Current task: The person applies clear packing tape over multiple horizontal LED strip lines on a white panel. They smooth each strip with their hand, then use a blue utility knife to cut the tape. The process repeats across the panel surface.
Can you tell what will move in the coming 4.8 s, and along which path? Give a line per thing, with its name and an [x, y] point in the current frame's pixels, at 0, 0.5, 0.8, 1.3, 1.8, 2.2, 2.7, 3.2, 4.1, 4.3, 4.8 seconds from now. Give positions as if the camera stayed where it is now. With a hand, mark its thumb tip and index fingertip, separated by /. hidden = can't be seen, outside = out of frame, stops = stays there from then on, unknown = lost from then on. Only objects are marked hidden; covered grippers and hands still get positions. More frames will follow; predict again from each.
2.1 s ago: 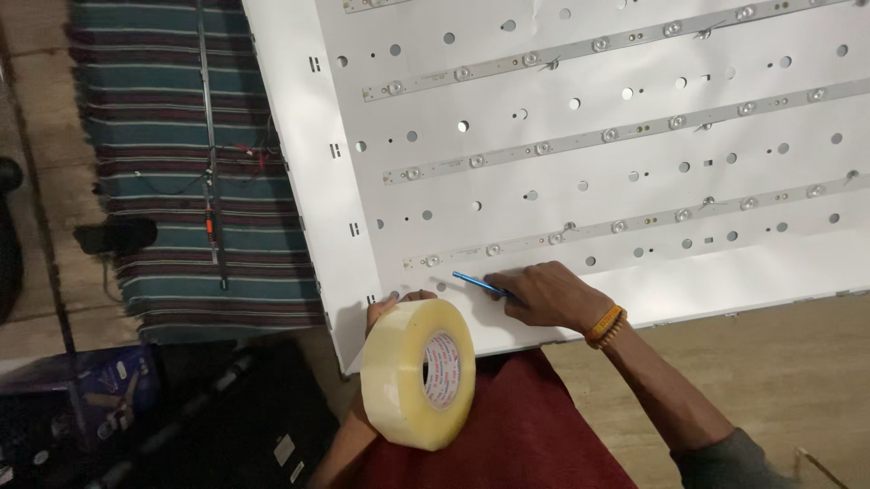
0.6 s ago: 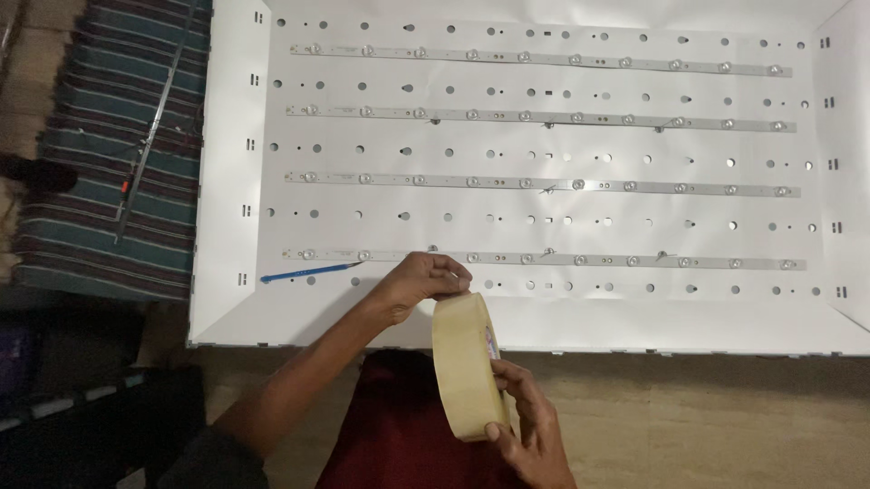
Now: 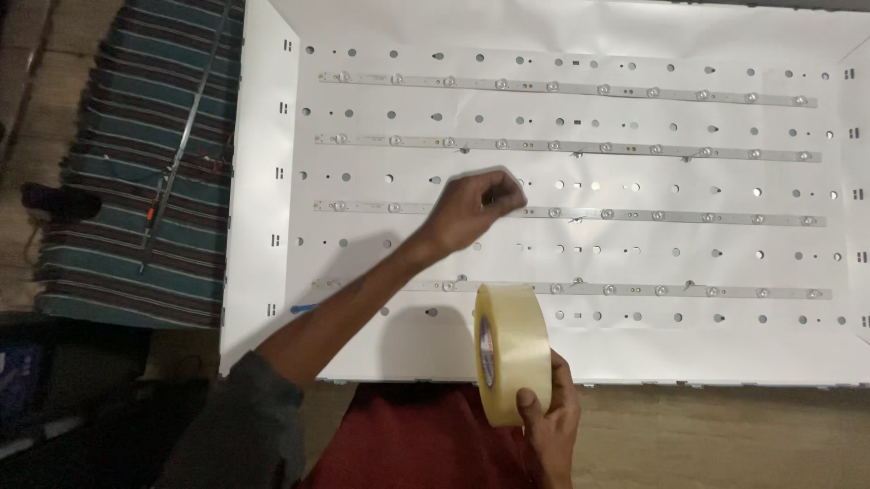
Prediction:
roll of clear packing tape: [513, 355] [490, 267] [486, 237] [471, 235] [469, 227] [470, 217] [474, 224] [477, 216] [478, 212] [475, 215] [474, 220]
left hand: [524, 203]/[516, 204] [508, 17]/[498, 24] [497, 21]/[486, 25] [480, 27]/[471, 28] [479, 43]/[472, 41] [480, 46]/[469, 39] [476, 71]/[488, 52] [473, 136]/[495, 113] [464, 168]/[491, 154] stops
right hand: [514, 384]/[533, 351] [478, 280]/[494, 266] [481, 239]/[484, 232] [466, 230]/[471, 224] [467, 213]/[468, 210] [469, 203]/[468, 203] [472, 213]/[470, 214] [471, 211]/[472, 207] [479, 205]/[481, 202] [474, 212]/[477, 207] [471, 221]/[478, 209]

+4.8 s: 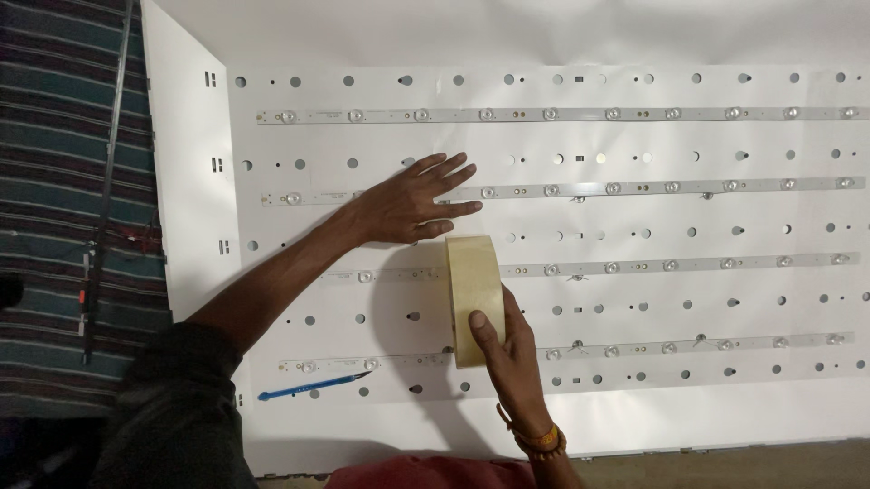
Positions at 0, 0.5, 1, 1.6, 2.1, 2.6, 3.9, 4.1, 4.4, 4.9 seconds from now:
roll of clear packing tape: [474, 302] [475, 292] [478, 279] [483, 374] [485, 380] [483, 370] [488, 418] [486, 408] [486, 396] [501, 446]
left hand: [453, 224]/[477, 206] [454, 222]/[476, 208] [447, 226]/[476, 209] [456, 234]/[478, 207] [462, 285]/[466, 240] [466, 286]/[481, 242] [449, 367]/[485, 296] [453, 394]/[499, 326] [451, 391]/[495, 324] [454, 382]/[496, 320]
right hand: [473, 312]/[477, 281] [478, 301]/[476, 273] [477, 302]/[479, 271] [486, 373]/[491, 349] [489, 374]/[491, 350] [492, 377]/[494, 345] [490, 424]/[493, 393] [491, 414]/[492, 387] [488, 440]/[495, 387] [504, 462]/[518, 428]

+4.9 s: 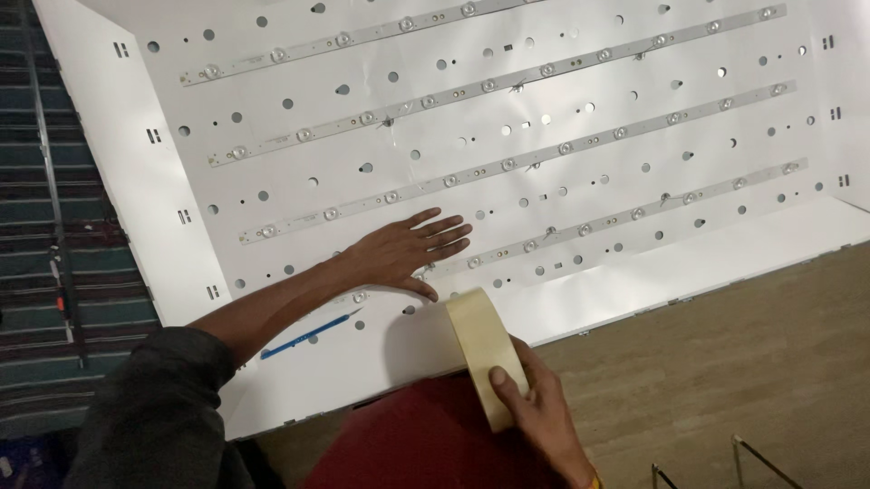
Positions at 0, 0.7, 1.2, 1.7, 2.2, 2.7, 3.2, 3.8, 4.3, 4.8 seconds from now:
roll of clear packing tape: [487, 357] [487, 369] [491, 362] [493, 348] [500, 369] [494, 369] [506, 382] [501, 383] [497, 393] [500, 396]
blue utility knife: [310, 334] [310, 334] [310, 334] [310, 334] [310, 334] [310, 334] [310, 334] [305, 343] [469, 239] [486, 264]
left hand: [434, 310]/[465, 242] [450, 319]/[465, 250] [447, 307]/[459, 265] [460, 313]/[468, 254] [462, 315]/[470, 259] [441, 306]/[445, 281] [462, 306]/[485, 322] [454, 323]/[475, 326] [454, 321]/[477, 333] [456, 323]/[480, 332]
right hand: [490, 369]/[502, 339] [492, 354]/[494, 340] [501, 350]/[495, 333] [504, 342]/[500, 323] [515, 372]/[511, 352] [511, 384]/[505, 354] [484, 302]/[483, 288] [337, 325]/[311, 317] [456, 259]/[455, 247] [468, 286]/[473, 277]

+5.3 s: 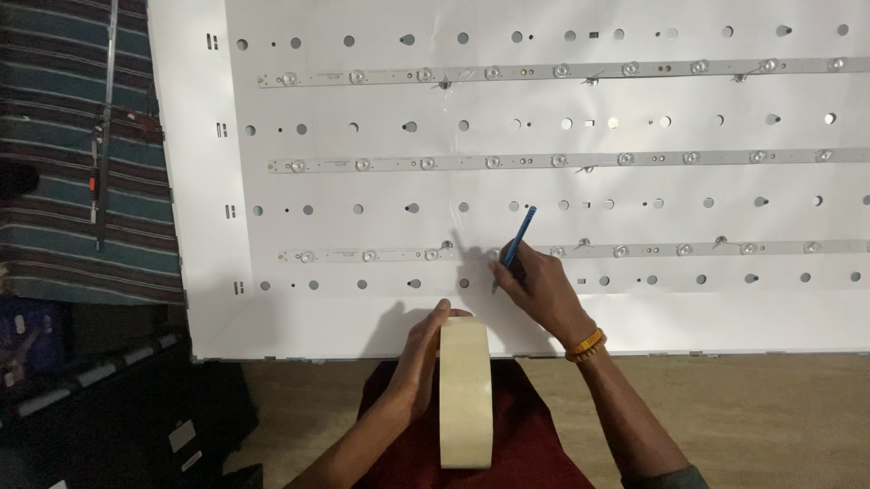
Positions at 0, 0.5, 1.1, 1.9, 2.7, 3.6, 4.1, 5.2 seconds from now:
roll of clear packing tape: [465, 393] [460, 398] [436, 403] [465, 383] [567, 292] [584, 144] [592, 163] [611, 223]
blue utility knife: [514, 249] [523, 218] [449, 275] [402, 129] stops
left hand: [444, 306]/[468, 323] [437, 313]/[463, 328] [400, 328]/[435, 329] [423, 311]/[440, 278] [585, 178]/[577, 184] outside outside outside
right hand: [488, 269]/[501, 271] [497, 229]/[498, 234] [470, 280]/[468, 278] [503, 395]/[496, 360] [565, 344]/[574, 297] [591, 134]/[588, 140] [593, 147]/[590, 154] [614, 226]/[622, 210]

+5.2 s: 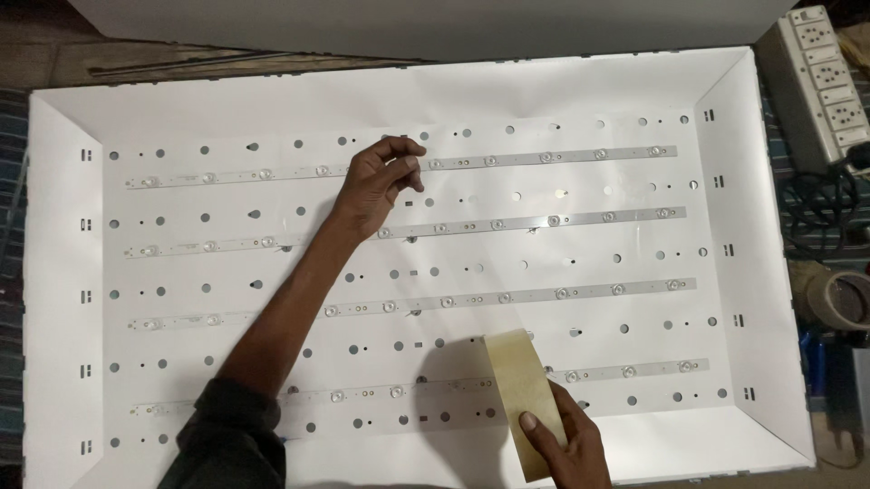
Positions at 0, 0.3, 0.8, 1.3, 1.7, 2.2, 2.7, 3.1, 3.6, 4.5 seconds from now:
roll of clear packing tape: [525, 403] [523, 414] [513, 411] [487, 343] [487, 340] [482, 341] [484, 329] [482, 314] [489, 409] [487, 383]
left hand: [416, 162]/[420, 154] [421, 196]/[417, 130] [443, 156]/[443, 160] [461, 126]/[453, 130] [456, 128]/[447, 114] [470, 197]/[474, 155] [466, 253]/[475, 205] [461, 261]/[478, 224] [466, 267]/[478, 224] [453, 384]/[484, 304]
right hand: [524, 414]/[535, 382] [525, 427]/[533, 394] [516, 420]/[523, 389] [483, 342]/[487, 320] [482, 341]/[486, 321] [489, 340]/[489, 320] [493, 339]/[497, 315] [488, 352]/[488, 320] [495, 412]/[500, 395] [483, 427]/[492, 388]

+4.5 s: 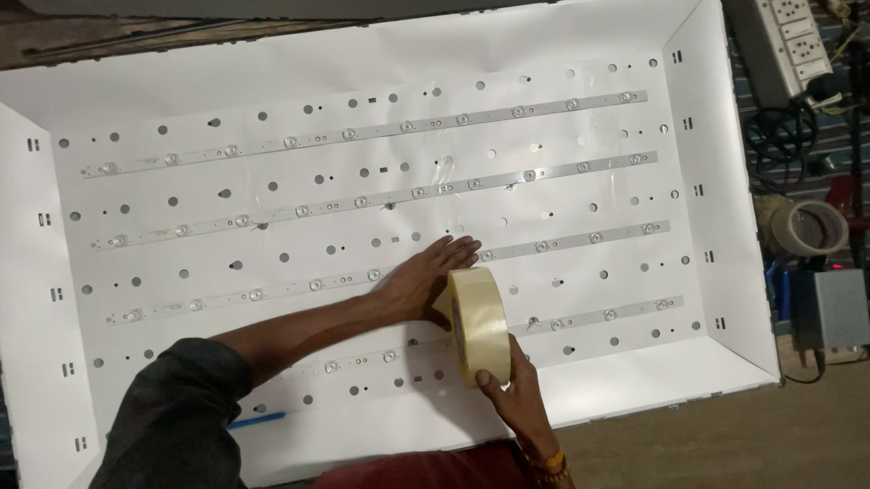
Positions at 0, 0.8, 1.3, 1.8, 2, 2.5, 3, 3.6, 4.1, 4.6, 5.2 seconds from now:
roll of clear packing tape: [478, 329] [491, 409] [492, 403] [521, 448] [523, 425] [504, 439] [498, 460] [505, 446] [479, 459] [462, 465] [474, 466]
blue utility knife: [253, 421] [253, 421] [253, 421] [253, 421] [253, 421] [253, 421] [253, 421] [222, 427] [266, 287] [485, 332] [477, 319]
left hand: [447, 334]/[472, 255] [457, 351]/[477, 298] [443, 401]/[477, 331] [450, 393]/[491, 327] [456, 394]/[491, 330] [458, 395]/[452, 358] [457, 389]/[472, 392] [473, 378]/[481, 366] [445, 385]/[458, 391] [428, 391]/[451, 393] [438, 391]/[461, 392]
right hand: [476, 368]/[485, 334] [494, 428]/[506, 397] [504, 433]/[499, 406] [533, 460]/[538, 432] [530, 464]/[538, 423] [511, 487]/[515, 433] [530, 481]/[518, 437] [236, 440]/[229, 422] [315, 339]/[294, 319] [476, 358]/[474, 346] [472, 345]/[477, 334]

